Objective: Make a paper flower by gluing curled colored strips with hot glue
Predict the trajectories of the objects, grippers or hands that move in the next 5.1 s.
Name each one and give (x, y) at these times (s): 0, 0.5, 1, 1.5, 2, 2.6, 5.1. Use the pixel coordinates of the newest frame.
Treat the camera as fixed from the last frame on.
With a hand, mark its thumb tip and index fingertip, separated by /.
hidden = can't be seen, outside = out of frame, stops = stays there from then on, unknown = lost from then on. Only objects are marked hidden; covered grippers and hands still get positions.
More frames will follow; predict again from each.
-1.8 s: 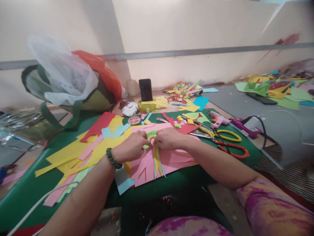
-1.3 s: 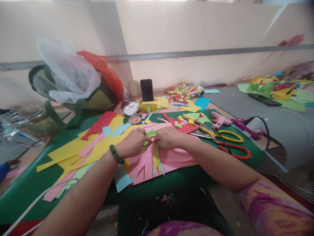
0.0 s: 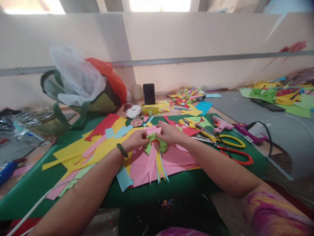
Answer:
green paper flower with pink, yellow and blue tails: (155, 145) (154, 131) (153, 130) (151, 128) (153, 137) (158, 148) hidden
left hand: (151, 141)/(146, 141) (155, 131)/(153, 128) (156, 132)/(155, 132) (155, 131)/(153, 126) unknown
right hand: (156, 134)/(156, 127) (153, 131)/(151, 119) (153, 130)/(152, 117) (154, 127)/(153, 116) (156, 137)/(151, 128) (155, 140)/(152, 137) unknown

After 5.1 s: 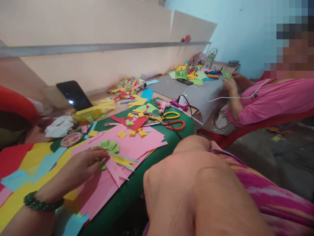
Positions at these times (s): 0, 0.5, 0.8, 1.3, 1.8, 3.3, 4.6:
pink hot glue gun: (162, 105) (162, 105) (162, 105) (162, 105) (162, 105) (162, 105) (152, 106)

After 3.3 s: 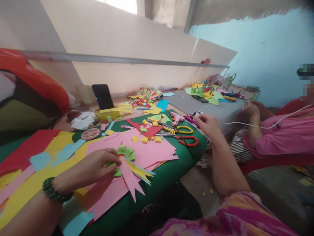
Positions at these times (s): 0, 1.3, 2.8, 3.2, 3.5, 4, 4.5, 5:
pink hot glue gun: (177, 118) (175, 116) (143, 148) (142, 148) (142, 149) (141, 149) (141, 153) (139, 153)
right hand: (192, 115)/(192, 120) (168, 135)/(169, 129) (137, 158)/(150, 159) unknown

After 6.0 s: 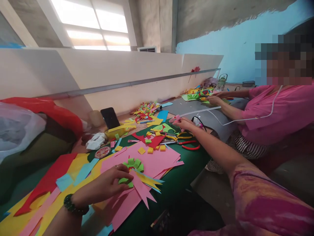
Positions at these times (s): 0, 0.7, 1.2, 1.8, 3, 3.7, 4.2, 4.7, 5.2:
pink hot glue gun: (181, 119) (176, 122) stops
small yellow paper loop: (163, 148) (163, 148) (165, 146) (133, 166) (138, 169) stops
left hand: (130, 185)/(134, 182) (132, 186)/(134, 183) (133, 186)/(135, 184) (132, 186)/(135, 186) (135, 184)/(137, 176) (133, 185)/(135, 180) stops

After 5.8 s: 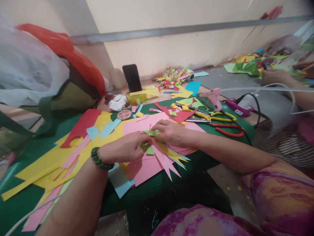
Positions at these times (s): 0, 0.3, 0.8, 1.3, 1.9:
left hand: (145, 148)/(154, 148) (145, 148)/(154, 149) (145, 148)/(153, 150) (145, 148)/(153, 151) (146, 149)/(144, 151)
right hand: (160, 138)/(154, 141) (159, 137)/(154, 141) (158, 139)/(154, 141) (158, 140)/(156, 142) (199, 117)/(195, 121)

